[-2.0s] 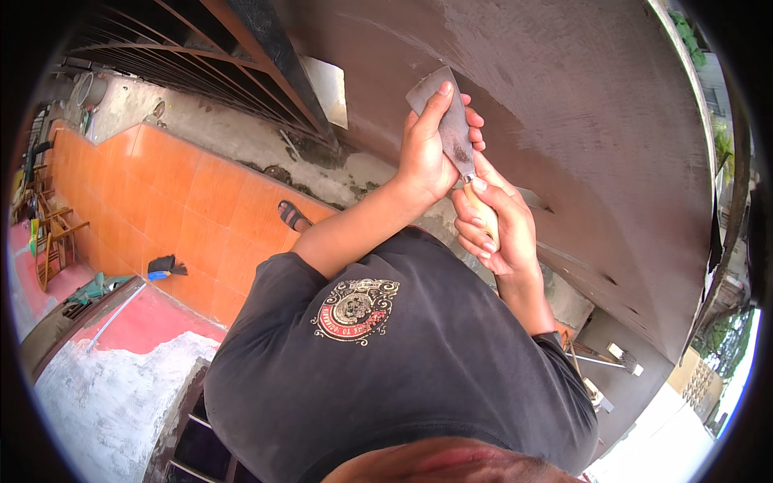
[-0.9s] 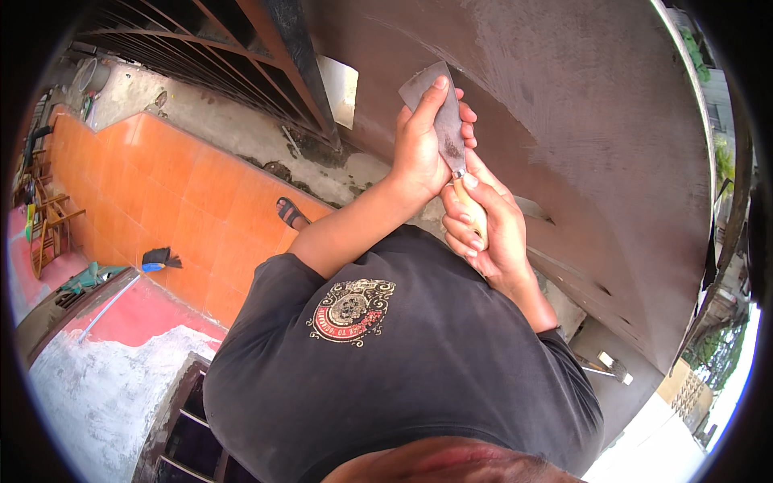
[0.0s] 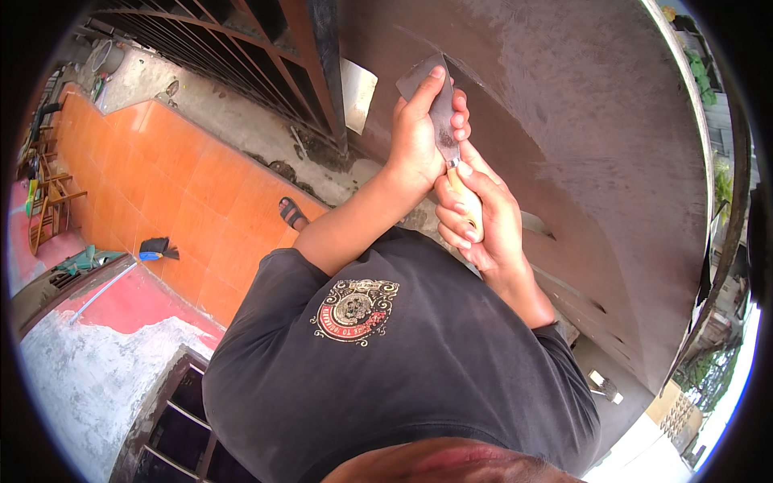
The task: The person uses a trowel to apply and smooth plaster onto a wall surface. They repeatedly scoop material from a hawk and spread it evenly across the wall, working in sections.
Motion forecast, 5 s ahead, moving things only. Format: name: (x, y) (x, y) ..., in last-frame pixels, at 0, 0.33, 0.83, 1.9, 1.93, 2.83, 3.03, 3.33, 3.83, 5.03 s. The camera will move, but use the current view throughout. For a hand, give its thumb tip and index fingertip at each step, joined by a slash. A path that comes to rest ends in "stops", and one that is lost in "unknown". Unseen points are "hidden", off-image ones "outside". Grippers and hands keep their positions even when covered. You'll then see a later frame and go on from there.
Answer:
metal putty knife with pale wooden handle: (446, 139) (440, 133) (433, 122) (532, 195) (528, 188) (363, 204) (362, 186) (407, 185) (457, 226) (488, 177)
left hand: (437, 69)/(446, 84) (432, 64)/(441, 78) (420, 55)/(429, 70) (440, 150)/(453, 156) (435, 146)/(448, 153) (335, 187)/(335, 184) (349, 213)/(349, 212) (378, 211)/(392, 198) (445, 235)/(469, 215) (465, 153)/(489, 141)
right hand: (465, 166)/(447, 129) (466, 162)/(446, 125) (459, 148)/(436, 115) (548, 228)/(536, 181) (541, 217)/(529, 172) (354, 222)/(365, 205) (353, 218)/(366, 194) (401, 224)/(425, 193) (454, 264)/(461, 234) (503, 208)/(496, 184)

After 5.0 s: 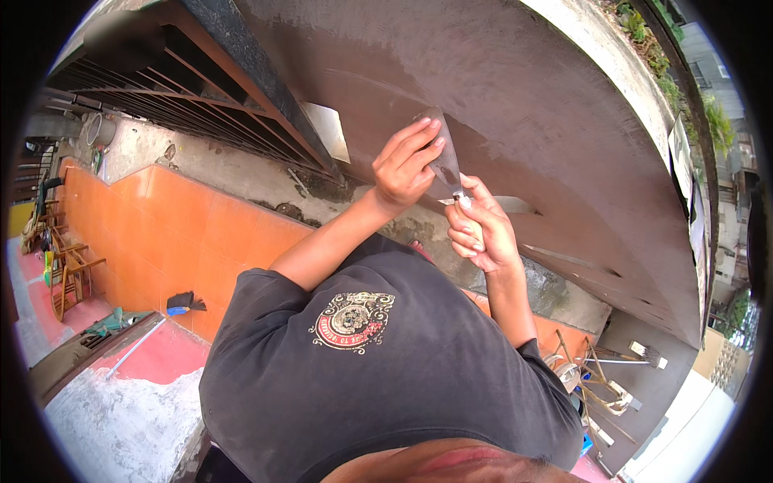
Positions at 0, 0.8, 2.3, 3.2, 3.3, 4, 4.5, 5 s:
metal putty knife with pale wooden handle: (448, 173) (431, 159) (423, 151) (432, 172) (428, 171) (426, 168) (404, 149) (417, 155)
left hand: (425, 156)/(439, 141) (403, 140)/(419, 123) (398, 123)/(415, 111) (407, 146)/(423, 134) (407, 148)/(424, 135) (398, 138)/(414, 127) (383, 124)/(400, 114) (387, 121)/(410, 114)
right hand: (468, 197)/(457, 176) (452, 183)/(438, 162) (440, 179)/(428, 154) unknown

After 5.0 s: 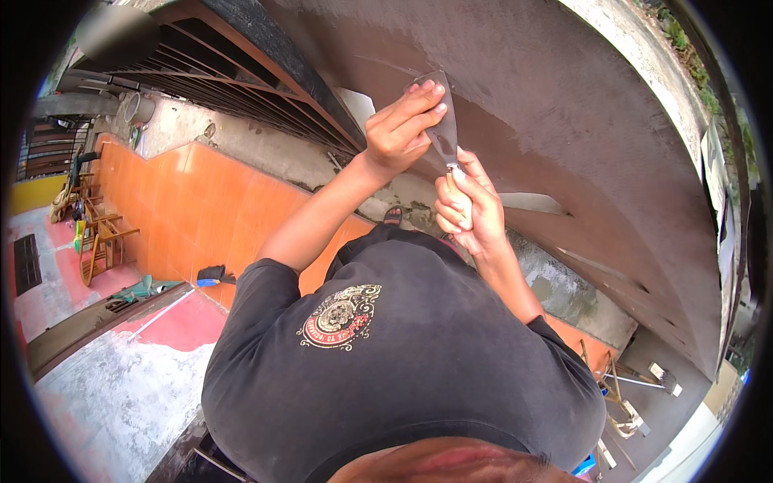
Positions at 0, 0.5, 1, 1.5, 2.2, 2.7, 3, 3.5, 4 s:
metal putty knife with pale wooden handle: (446, 144) (440, 146) (439, 136) (446, 140) (446, 143) (433, 136) (426, 115) (429, 117) (501, 136)
left hand: (418, 108)/(439, 102) (418, 119)/(436, 109) (416, 109)/(434, 101) (419, 105)/(438, 97) (422, 109)/(439, 102) (414, 105)/(429, 100) (407, 84)/(422, 80) (408, 89)/(427, 77) (413, 179)/(429, 177)
right hand: (457, 163)/(448, 137) (453, 174)/(446, 154) (454, 166)/(446, 147) (457, 163)/(450, 143) (454, 162)/(450, 141) (447, 161)/(442, 145) (441, 146)/(436, 126) (445, 141)/(436, 121) (519, 167)/(505, 141)

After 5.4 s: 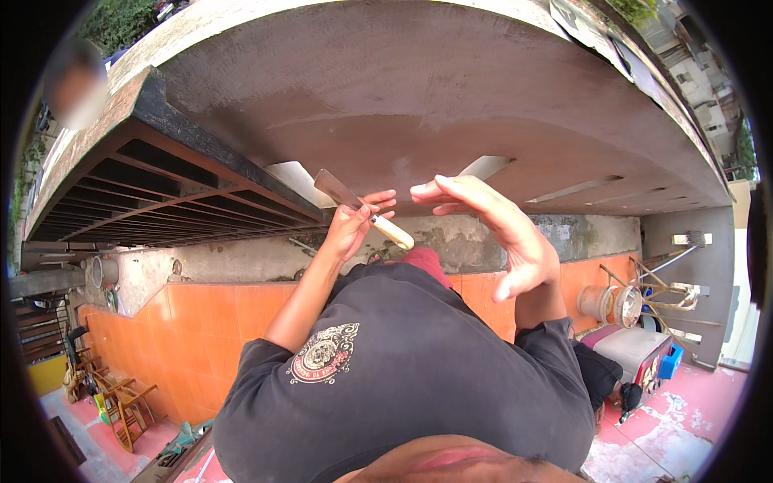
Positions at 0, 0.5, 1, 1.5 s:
metal putty knife with pale wooden handle: (359, 206) (421, 214) (479, 194) (498, 111)
left hand: (364, 207)/(380, 207) (432, 217)/(440, 222) (487, 198)/(502, 198) (469, 216)/(475, 198)
right hand: (488, 307)/(433, 185) (645, 403)/outside (506, 232)/(493, 205) (528, 144)/(512, 120)

